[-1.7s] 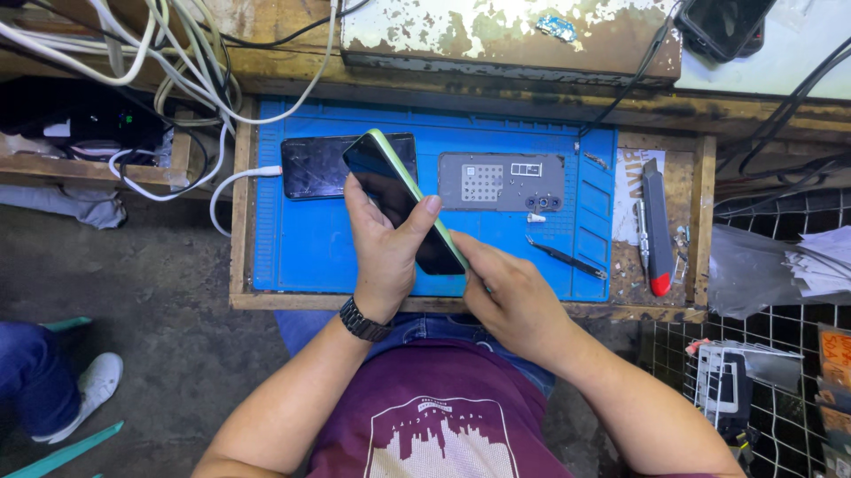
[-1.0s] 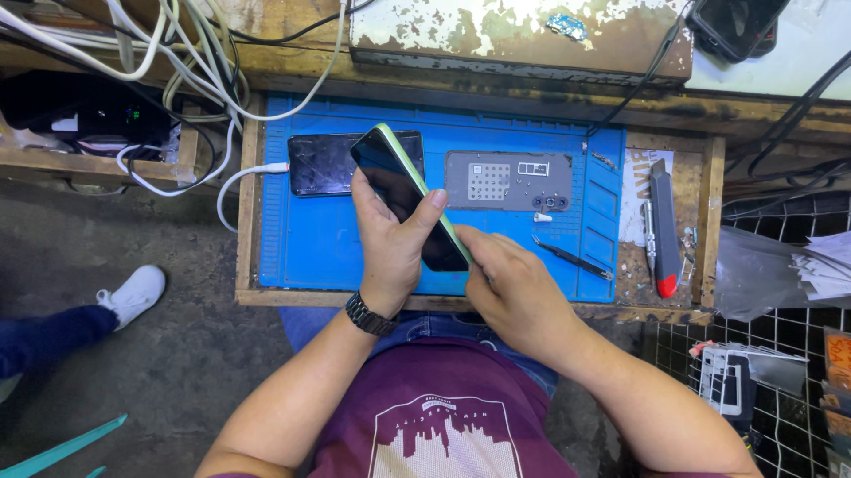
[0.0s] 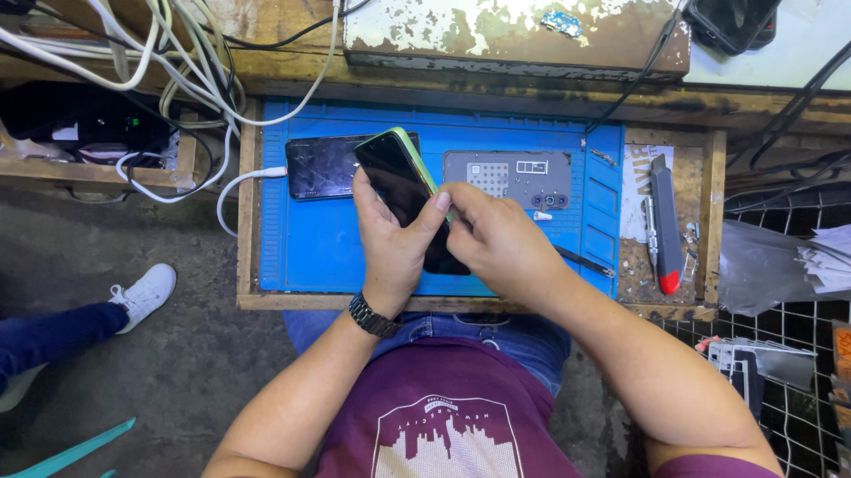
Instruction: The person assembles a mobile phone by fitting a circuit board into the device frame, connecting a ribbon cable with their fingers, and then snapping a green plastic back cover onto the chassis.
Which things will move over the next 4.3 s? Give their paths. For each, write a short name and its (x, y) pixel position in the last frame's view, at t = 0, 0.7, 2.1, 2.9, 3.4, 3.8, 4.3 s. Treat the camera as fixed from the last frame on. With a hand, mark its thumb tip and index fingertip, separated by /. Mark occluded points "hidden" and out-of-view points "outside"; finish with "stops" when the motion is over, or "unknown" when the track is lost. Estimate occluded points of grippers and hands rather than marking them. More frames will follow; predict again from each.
green-framed smartphone: (411, 199) (400, 192) (422, 209) (462, 215) (447, 241) (435, 254) (427, 249)
left hand: (444, 199)/(390, 155) (418, 181)/(384, 159) (398, 213)/(383, 169) (393, 244)/(390, 223) (413, 273)/(405, 251) (419, 276)/(412, 257) (411, 258)/(410, 236)
right hand: (451, 223)/(445, 208) (463, 273)/(441, 237) (464, 242)/(456, 213) (516, 223)/(523, 196) (506, 235)/(531, 192) (455, 265)/(449, 243) (449, 253)/(443, 229)

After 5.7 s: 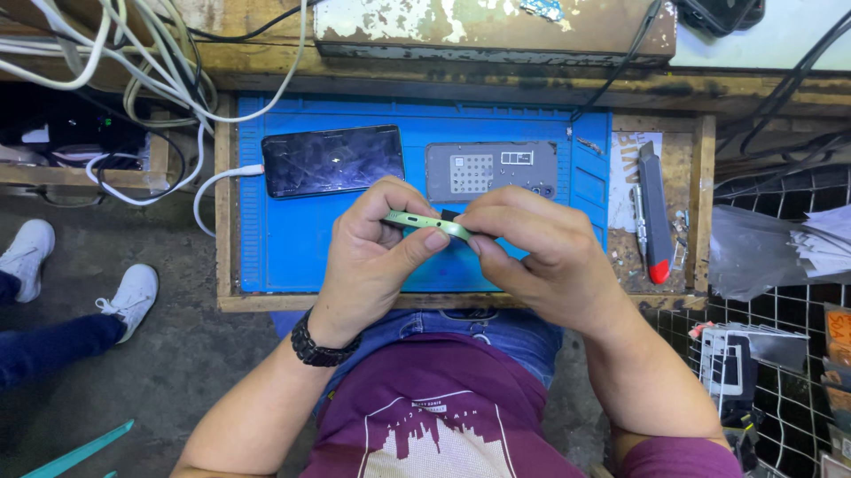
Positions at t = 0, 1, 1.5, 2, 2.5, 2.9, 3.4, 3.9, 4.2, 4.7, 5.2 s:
green-framed smartphone: (429, 230) (440, 266) (433, 260) (425, 279) (423, 287) (408, 279) (404, 273) (401, 268) (401, 271) (395, 270) (411, 259)
left hand: (444, 234)/(433, 216) (450, 264)/(442, 263) (440, 267)/(421, 236) (435, 342)/(418, 271) (438, 351)/(418, 293) (426, 321)/(402, 277) (422, 302)/(403, 256) (396, 289)/(399, 259) (402, 290)/(400, 256) (387, 285)/(396, 256) (397, 262)/(403, 242)
right hand: (472, 242)/(463, 223) (485, 275)/(468, 248) (483, 273)/(468, 247) (460, 346)/(461, 320) (466, 367)/(451, 322) (455, 366)/(427, 301) (449, 331)/(419, 282) (445, 328)/(417, 276) (442, 332)/(414, 278) (433, 327)/(410, 278) (457, 311)/(428, 263)

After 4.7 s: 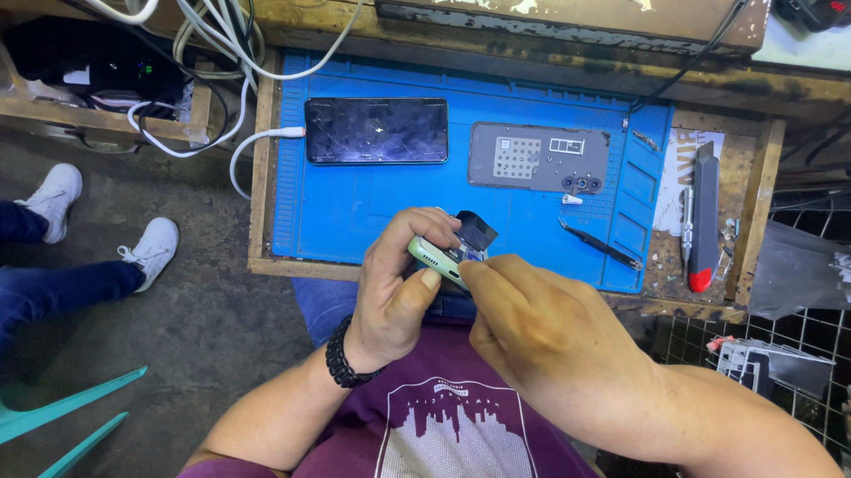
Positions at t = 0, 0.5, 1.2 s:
green-framed smartphone: (445, 259) (462, 249) (438, 228)
left hand: (437, 274)/(445, 243) (448, 251)/(453, 229) (406, 230)/(424, 210)
right hand: (480, 322)/(463, 270) (507, 308)/(483, 255) (490, 247)/(485, 217)

